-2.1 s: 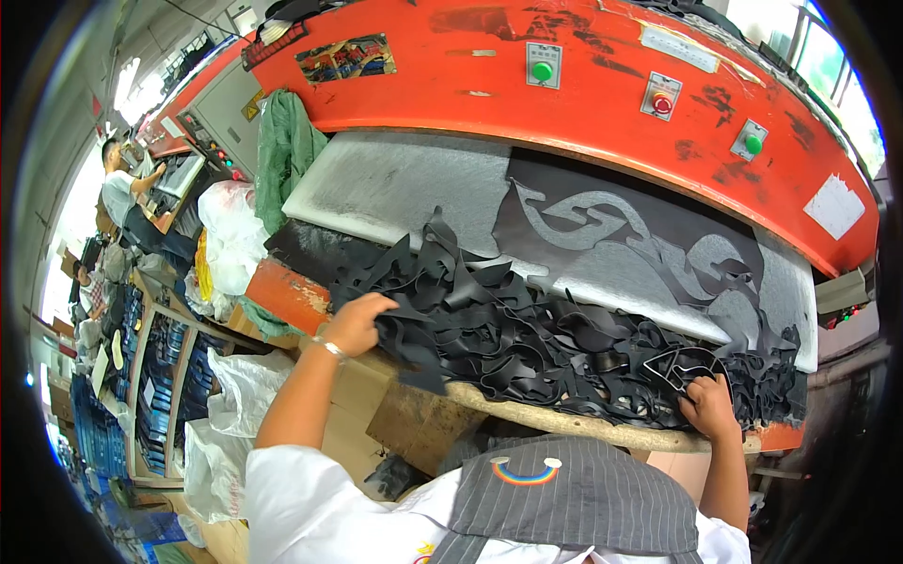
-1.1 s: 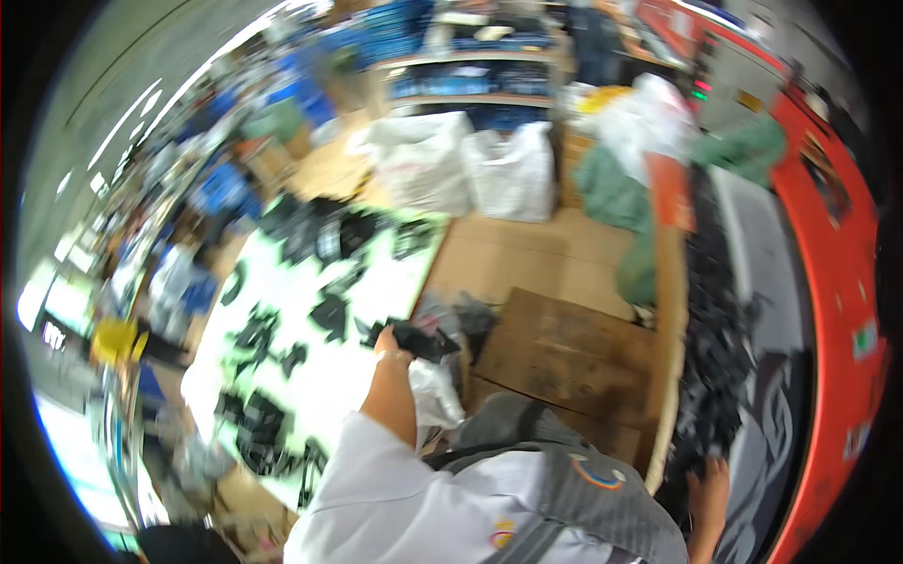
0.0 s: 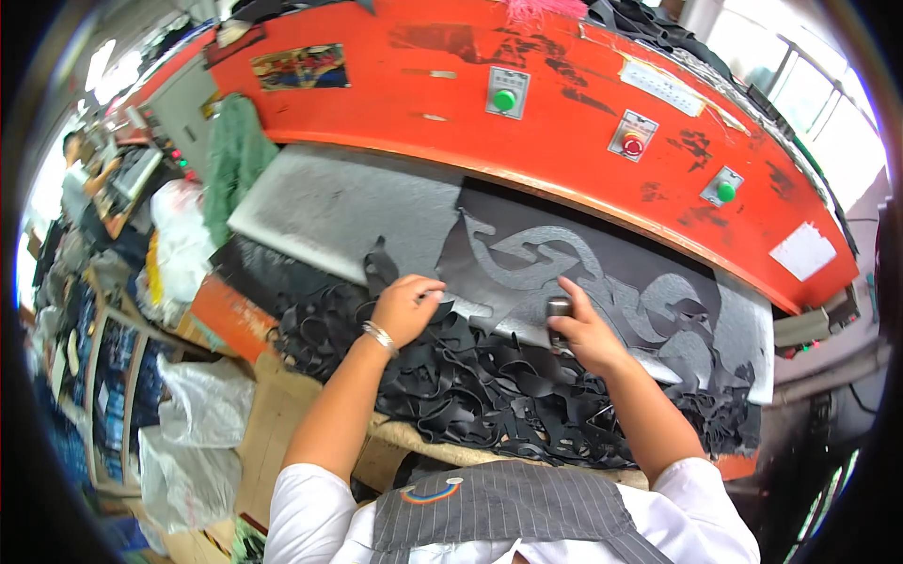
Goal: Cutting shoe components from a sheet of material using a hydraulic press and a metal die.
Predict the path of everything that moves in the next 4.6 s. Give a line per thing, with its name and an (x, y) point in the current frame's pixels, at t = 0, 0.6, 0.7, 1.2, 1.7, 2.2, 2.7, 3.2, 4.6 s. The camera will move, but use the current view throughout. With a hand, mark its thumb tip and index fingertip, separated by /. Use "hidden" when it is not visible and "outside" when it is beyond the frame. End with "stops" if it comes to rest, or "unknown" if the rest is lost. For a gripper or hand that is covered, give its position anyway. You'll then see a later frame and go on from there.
small curved metal die: (559, 320) (488, 282) (487, 282) (484, 280) (484, 280) (484, 280) (472, 276) (453, 263) hidden
left hand: (433, 296)/(434, 286) (468, 291)/(466, 274) (466, 292)/(466, 275) (473, 244)/(470, 231) (445, 365)/(435, 362) (435, 428)/(418, 433) (450, 313)/(447, 283) (448, 313)/(442, 289) (432, 369)/(415, 372)
right hand: (548, 315)/(554, 284) (507, 306)/(508, 270) (506, 305)/(504, 277) (704, 265)/(726, 252) (765, 302)/(790, 301) (487, 298)/(498, 270) (462, 277)/(485, 272) (466, 281)/(451, 251) (770, 304)/(790, 304)

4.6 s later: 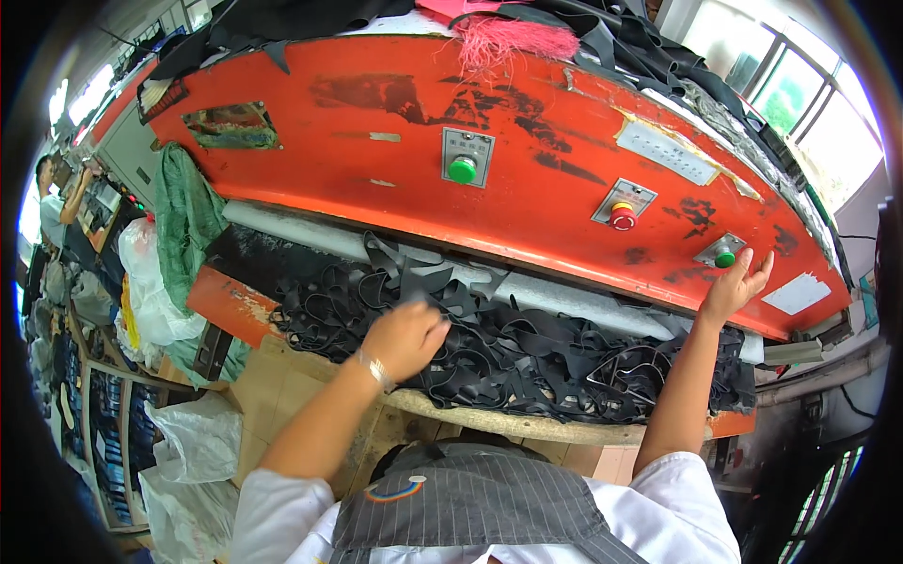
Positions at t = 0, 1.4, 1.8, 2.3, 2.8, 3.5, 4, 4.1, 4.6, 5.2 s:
small curved metal die: hidden (452, 212) (449, 222) (449, 222) (449, 222) (556, 221) (614, 223) (654, 250) (679, 340) (707, 335)
black leather sheet: (564, 247) (564, 247) (564, 247) (564, 247) (564, 247) (564, 247) (582, 220) (591, 217) (593, 239) (605, 244)
left hand: (449, 330)/(432, 336) (435, 255)/(436, 238) (434, 243)/(435, 226) (489, 154)/(475, 162) (410, 377)/(402, 378) (439, 273)/(440, 261) (423, 299)/(417, 286) (408, 305)/(394, 300) (368, 299)/(342, 313) (342, 291)/(325, 297)
right hand: (747, 249)/(767, 251) (451, 221)/(467, 211) (491, 202)/(517, 190) (726, 200)/(751, 215) (588, 191)/(611, 177) (438, 197)/(454, 188) (608, 230)/(619, 232) (646, 252)/(657, 255) (677, 343)/(681, 347) (706, 346)/(710, 333)

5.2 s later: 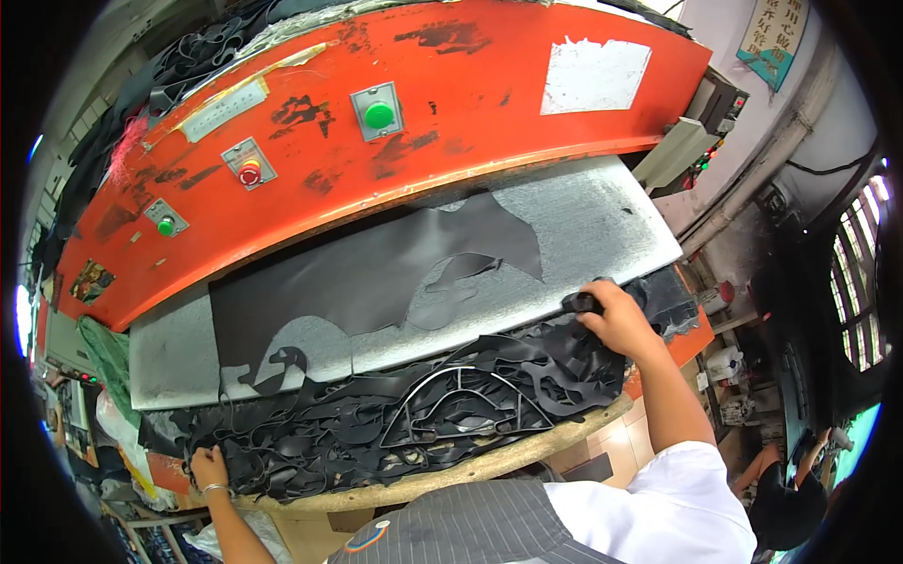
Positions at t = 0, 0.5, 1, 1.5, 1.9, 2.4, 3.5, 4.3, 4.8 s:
large arched metal die: (463, 405) (463, 405) (463, 405) (474, 412) (495, 407) (486, 407) (314, 322) (315, 318) (306, 314)
left hand: (215, 448)/(210, 457) (225, 458)/(220, 462) (230, 470)/(222, 469) (243, 379)/(230, 362) (345, 454)/(346, 417) (335, 445)/(344, 422) (268, 370)/(253, 346) (245, 330)/(225, 301) (237, 327)/(222, 301)
right hand: (581, 324)/(582, 300) (521, 257)/(545, 232) (558, 268)/(571, 244) (457, 424)/(477, 407) (469, 397)/(481, 402) (445, 371)/(461, 383) (294, 381)/(284, 345) (317, 344)/(321, 307) (316, 338)/(319, 296)

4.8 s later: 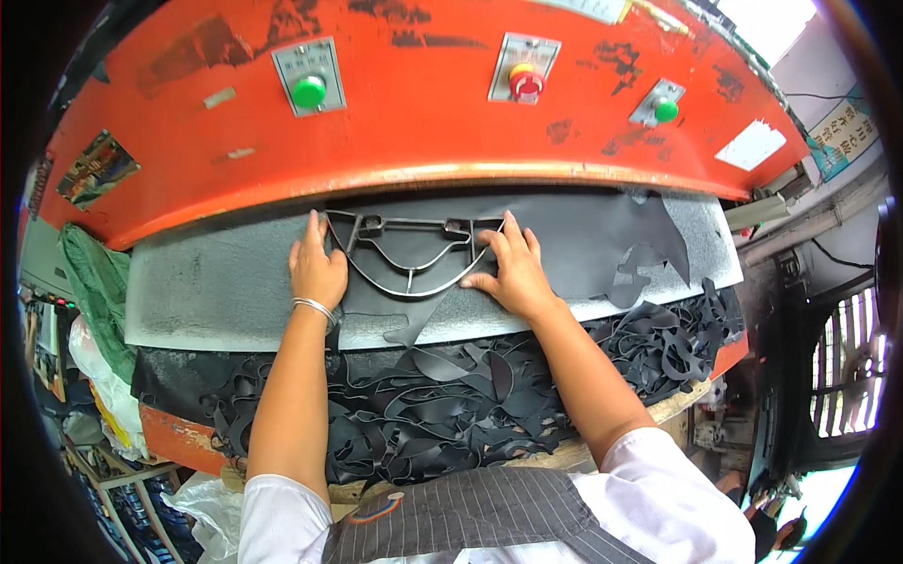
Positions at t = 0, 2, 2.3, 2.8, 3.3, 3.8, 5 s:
large arched metal die: (412, 254) (410, 289) (391, 268) (512, 224) (461, 243) (448, 244) (456, 238)
black leather sheet: (529, 233) (529, 233) (529, 233) (529, 233) (491, 216) (540, 253) (540, 253)
left hand: (330, 255)/(310, 215) (385, 327)/(376, 316) (376, 317)/(368, 301) (372, 272)/(361, 263) (322, 217)/(300, 209) (360, 287)/(352, 275) (354, 282)/(349, 274)
right hand: (470, 284)/(490, 234) (380, 300)/(365, 296) (390, 265)/(386, 253) (556, 193)/(560, 186) (508, 219)/(513, 219) (490, 227)/(497, 219) (507, 287)/(528, 230)

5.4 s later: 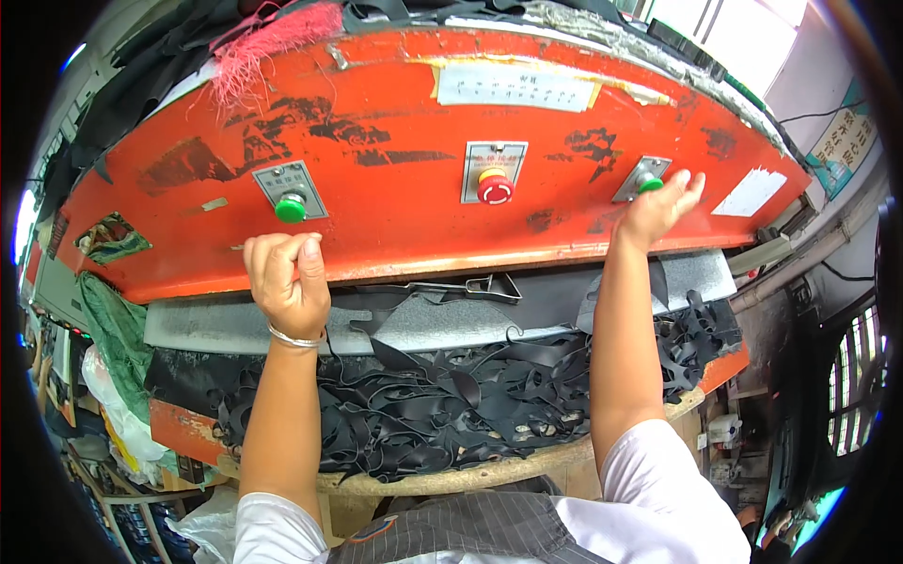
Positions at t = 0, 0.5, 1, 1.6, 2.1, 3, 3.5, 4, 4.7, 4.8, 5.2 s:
large arched metal die: (463, 289) hidden hidden (442, 265) (457, 306) (592, 256) (561, 265) stops
left hand: (316, 235)/(316, 240) (424, 471)/(417, 468) (430, 477)/(422, 475) (402, 249)/(395, 233) (390, 328)/(398, 310) (484, 293)/(474, 275) (519, 313)/(513, 300) (516, 308)/(512, 298) (492, 297)/(479, 282) (445, 279)/(438, 268) (292, 253)/(297, 270)
right hand: (680, 176)/(692, 174) (482, 438)/(486, 409) (450, 487)/(444, 468) (385, 375)/(386, 349) (444, 298)/(426, 294) (578, 309)/(579, 270) (562, 309)/(556, 257) (585, 296)/(586, 261) (602, 328)/(615, 291) (614, 314)/(627, 277) (653, 226)/(665, 230)

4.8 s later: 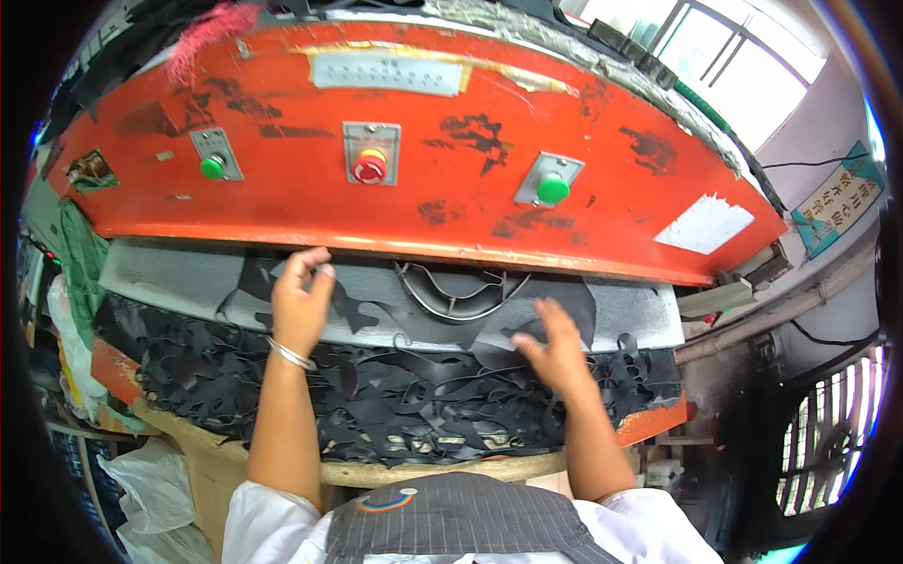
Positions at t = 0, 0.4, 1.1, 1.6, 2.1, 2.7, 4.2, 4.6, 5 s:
large arched metal die: (459, 288) (459, 288) (459, 288) (459, 288) (460, 275) (539, 386) (499, 266) stops
stack of black arched cut pieces: hidden hidden hidden hidden hidden (528, 375) (239, 415) (400, 334) (452, 340)
left hand: (325, 271)/(323, 259) (172, 226)/(180, 240) (437, 482)/(432, 475) (430, 404)/(425, 399) (436, 338)/(440, 318) (509, 388)/(486, 314) (219, 414)/(233, 402) (391, 305)/(407, 298) (428, 320)/(423, 313)
right hand: (512, 343)/(538, 305) (548, 251)/(564, 258) (471, 490)/(470, 468) (458, 355)/(450, 343) (447, 273)/(446, 263) (574, 334)/(573, 326) (527, 251)/(538, 256) (510, 244)/(522, 244) (549, 285)/(557, 254)

